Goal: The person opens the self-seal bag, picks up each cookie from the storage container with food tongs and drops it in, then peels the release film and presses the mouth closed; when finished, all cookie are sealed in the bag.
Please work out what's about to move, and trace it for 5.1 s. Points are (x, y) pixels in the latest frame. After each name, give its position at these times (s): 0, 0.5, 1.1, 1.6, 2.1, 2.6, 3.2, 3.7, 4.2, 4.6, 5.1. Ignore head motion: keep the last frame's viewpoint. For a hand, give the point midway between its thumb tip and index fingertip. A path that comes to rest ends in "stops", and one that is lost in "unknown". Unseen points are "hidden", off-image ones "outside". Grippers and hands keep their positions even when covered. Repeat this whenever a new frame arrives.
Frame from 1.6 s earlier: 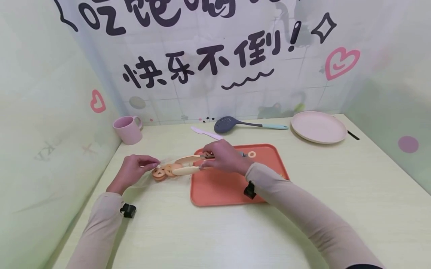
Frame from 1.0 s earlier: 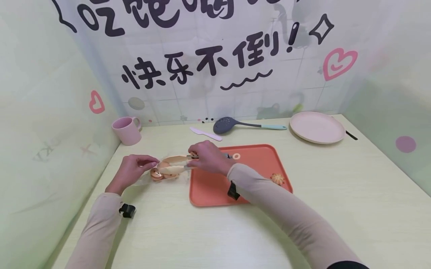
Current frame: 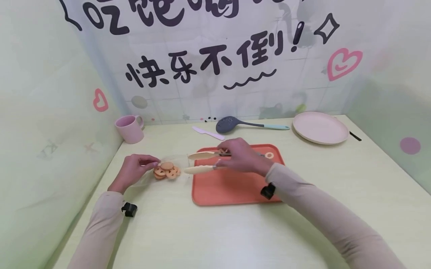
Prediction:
beige food tongs: (221, 160) (267, 159) (310, 166) (320, 164) (300, 160) (255, 163) (215, 162) (199, 164) (196, 165) (211, 166) (253, 160)
flower-shaped cookie: (280, 179) (280, 179) (280, 179) (280, 179) (257, 168) (221, 170) (183, 167) (167, 164) (167, 164) (171, 165) (171, 165)
right hand: (219, 163) (266, 159) (307, 168) (314, 169) (294, 161) (251, 162) (211, 161) (196, 161) (193, 163) (206, 165) (246, 159)

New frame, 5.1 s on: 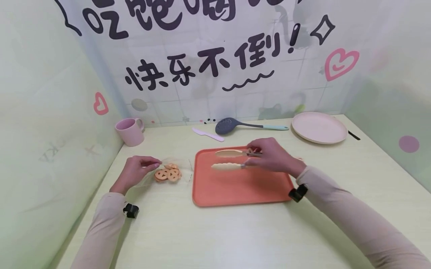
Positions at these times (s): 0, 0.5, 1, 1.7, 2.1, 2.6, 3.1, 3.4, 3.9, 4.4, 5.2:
beige food tongs: (248, 159) (292, 150) (323, 157) (321, 163) stops
left hand: (159, 165) (160, 165) (160, 165) (158, 165) (159, 166) (158, 166) (159, 166) (157, 159) (188, 161) stops
right hand: (245, 160) (291, 151) (321, 157) (319, 162) (273, 147) (196, 158) (189, 165) (188, 162) (189, 157) (188, 158) (186, 160)

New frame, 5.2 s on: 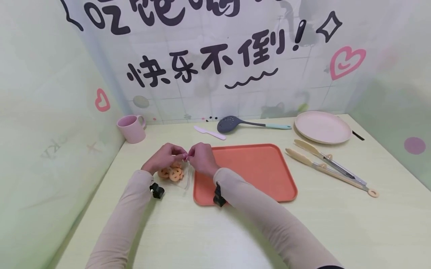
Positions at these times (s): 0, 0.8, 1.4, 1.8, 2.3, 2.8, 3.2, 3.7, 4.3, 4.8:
thin release film strip: hidden hidden (190, 172) (193, 161) (205, 157) hidden hidden hidden hidden (313, 182)
left hand: (187, 157) (187, 156) (187, 155) (178, 153) (169, 146) (162, 144) (162, 145) (163, 145) (163, 144) (164, 136)
right hand: (187, 158) (187, 157) (190, 154) (200, 150) (220, 153) (269, 164) (319, 154) (301, 161) (277, 157) (211, 160)

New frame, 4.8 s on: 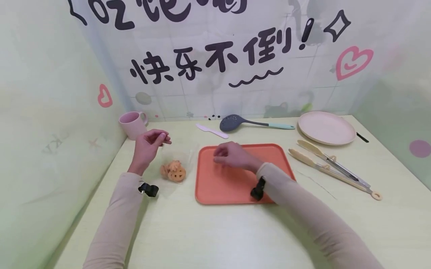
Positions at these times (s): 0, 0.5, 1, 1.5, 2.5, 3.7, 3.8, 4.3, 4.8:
clear self-seal bag: (173, 167) (175, 154) (189, 148) (212, 147) (223, 152) (217, 152) (211, 153) (206, 155) (202, 151)
left hand: (167, 134) (168, 124) (174, 113) (184, 122) (200, 132) (200, 131) (199, 130) (199, 133) (187, 130)
right hand: (214, 160) (193, 154) (207, 141) (221, 125) (244, 129) (246, 137) (242, 139) (204, 143) (223, 148)

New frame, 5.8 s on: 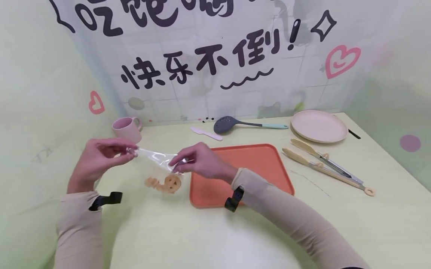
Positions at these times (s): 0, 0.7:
left hand: (132, 153) (154, 156)
right hand: (174, 169) (182, 164)

